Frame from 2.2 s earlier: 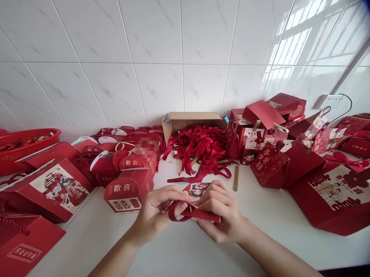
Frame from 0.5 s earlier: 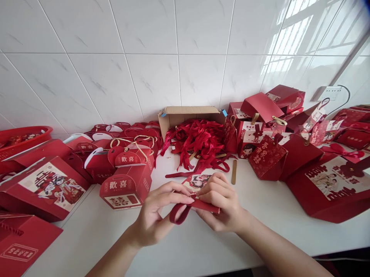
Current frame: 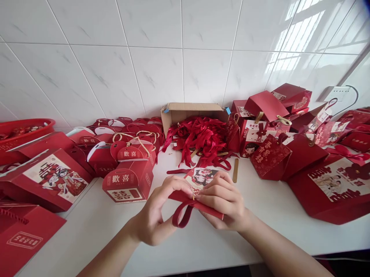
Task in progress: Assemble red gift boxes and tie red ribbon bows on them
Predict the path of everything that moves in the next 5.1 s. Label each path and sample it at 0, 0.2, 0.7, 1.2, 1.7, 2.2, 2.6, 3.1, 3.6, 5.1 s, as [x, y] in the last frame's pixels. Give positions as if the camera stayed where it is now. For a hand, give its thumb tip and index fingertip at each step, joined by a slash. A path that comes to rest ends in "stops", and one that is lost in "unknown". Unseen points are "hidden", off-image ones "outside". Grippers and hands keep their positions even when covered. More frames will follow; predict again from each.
red gift box with cartoon wedding couple: [199, 189] [203, 187] [201, 188] [197, 187] [192, 189] [191, 185] [201, 186] [207, 178] [209, 180] [333, 143]
red strap handle: [183, 215] [183, 212] [181, 216] [178, 214] [178, 207] [182, 199] [203, 166] [217, 145] [221, 147] hidden
left hand: [184, 214]/[193, 198] [184, 217]/[198, 197] [188, 214]/[194, 207] [186, 203]/[194, 208] [187, 202]/[195, 207] [185, 197]/[196, 193] [185, 182]/[175, 160] [196, 193]/[192, 172] [194, 191]/[191, 169] [197, 189]/[189, 166]
right hand: [198, 204]/[197, 200] [199, 202]/[198, 201] [197, 207]/[196, 204] [197, 203]/[193, 195] [194, 205]/[190, 197] [194, 196]/[195, 191] [206, 173]/[207, 171] [218, 153]/[220, 154] [218, 143]/[219, 151] unknown

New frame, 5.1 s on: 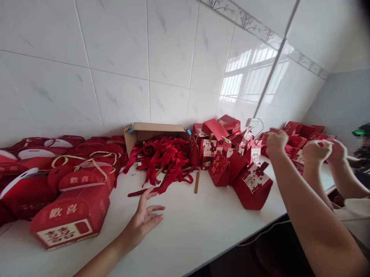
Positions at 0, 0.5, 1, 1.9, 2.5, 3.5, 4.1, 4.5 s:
red gift box with traditional couple on cream panel: outside outside [48, 225] [162, 209] [156, 221] [158, 224] [156, 221] [155, 220]

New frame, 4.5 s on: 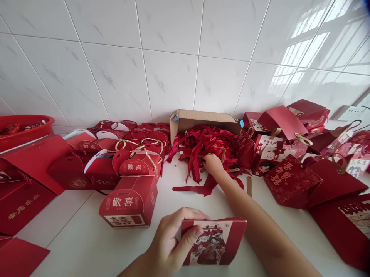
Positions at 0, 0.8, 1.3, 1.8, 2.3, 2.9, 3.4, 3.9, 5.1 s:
red gift box with traditional couple on cream panel: [212, 242] [203, 217] [207, 221] [207, 221] [207, 221] [207, 221] [207, 221] [203, 209] [227, 180]
gold strap handle: hidden [200, 149] [254, 214] [240, 226] [244, 219] [248, 224] [275, 247] [317, 228] [236, 197]
left hand: [198, 227]/[207, 224] [195, 200]/[197, 193] [232, 167]/[234, 158] [217, 183]/[227, 193] [224, 192]/[230, 203] [232, 199]/[234, 207] [243, 221]/[243, 231] [199, 195]/[199, 168] [207, 162]/[191, 158]
right hand: [202, 163]/[204, 160] [206, 139]/[202, 139] [247, 163]/[244, 164] [237, 190]/[234, 182] [235, 200]/[236, 207] [251, 213]/[243, 226] [270, 235]/[255, 263] [324, 205]/[338, 222] [263, 177]/[290, 190]

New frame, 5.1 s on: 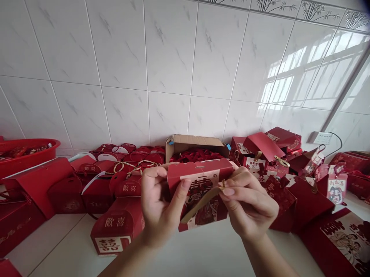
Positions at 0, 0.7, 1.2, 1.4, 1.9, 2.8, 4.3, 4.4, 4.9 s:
red gift box with traditional couple on cream panel: [200, 194] [198, 199] [195, 198] [195, 200] [198, 200] [200, 197] [202, 190] [202, 190] [201, 197]
gold strap handle: [201, 204] [198, 203] [189, 202] [189, 205] [190, 204] [196, 187] [201, 182] [200, 182] [191, 186]
left hand: [186, 181]/[174, 177] [186, 175]/[184, 173] [184, 172]/[181, 175] [185, 175]/[181, 177] [186, 179]/[184, 180] [193, 190]/[197, 189] [203, 188]/[183, 164] [201, 187]/[184, 164] [176, 190]/[167, 199]
right hand: [224, 191]/[223, 194] [222, 194]/[221, 197] [202, 185]/[200, 184] [199, 185]/[197, 182] [202, 186]/[198, 184] [217, 185]/[203, 190] [210, 182]/[215, 182] stops

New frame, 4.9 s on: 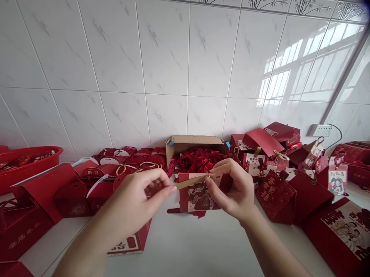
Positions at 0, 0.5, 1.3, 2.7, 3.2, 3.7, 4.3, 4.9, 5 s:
red gift box with traditional couple on cream panel: [200, 192] [179, 242] [182, 221] [204, 255] [200, 236] [188, 213] [189, 196] [188, 201] [188, 201]
gold strap handle: [190, 182] [156, 203] [188, 236] [219, 262] [202, 252] [183, 205] [182, 195] [186, 203] [186, 203]
left hand: [176, 187]/[168, 195] [142, 184]/[132, 170] [193, 226]/[204, 210] [207, 252]/[210, 239] [209, 244]/[205, 234] [176, 193]/[191, 189] [189, 186]/[195, 179] [195, 200]/[208, 194] [194, 198]/[207, 194]
right hand: [210, 179]/[212, 179] [196, 229]/[198, 233] [212, 238]/[200, 240] [220, 257]/[226, 243] [215, 253]/[225, 241] [202, 207]/[203, 214] [204, 191]/[195, 200] [207, 194]/[198, 205] [206, 195]/[199, 207]

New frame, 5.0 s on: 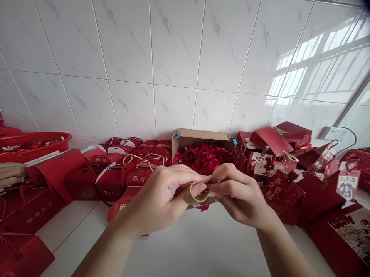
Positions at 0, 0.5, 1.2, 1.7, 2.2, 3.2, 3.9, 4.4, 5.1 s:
red gift box with traditional couple on cream panel: [199, 192] [203, 205] [202, 205] [195, 227] [193, 223] [204, 187] [202, 186] [201, 188] [194, 188]
gold strap handle: [197, 194] [198, 193] [201, 202] [203, 234] [201, 231] [200, 180] [221, 232] [213, 236] [200, 192]
left hand: [206, 190]/[219, 187] [208, 192]/[215, 189] [209, 197]/[216, 198] [207, 220]/[218, 227] [205, 223]/[214, 227] [198, 179]/[211, 173] [214, 204]/[221, 195] [216, 215]/[217, 203] [193, 179]/[200, 184]
right hand: [217, 188]/[210, 198] [213, 193]/[217, 196] [219, 201]/[224, 205] [233, 228]/[233, 233] [232, 224]/[232, 237] [216, 176]/[213, 181] [229, 199]/[226, 211] [226, 207]/[221, 220] [204, 186]/[199, 176]

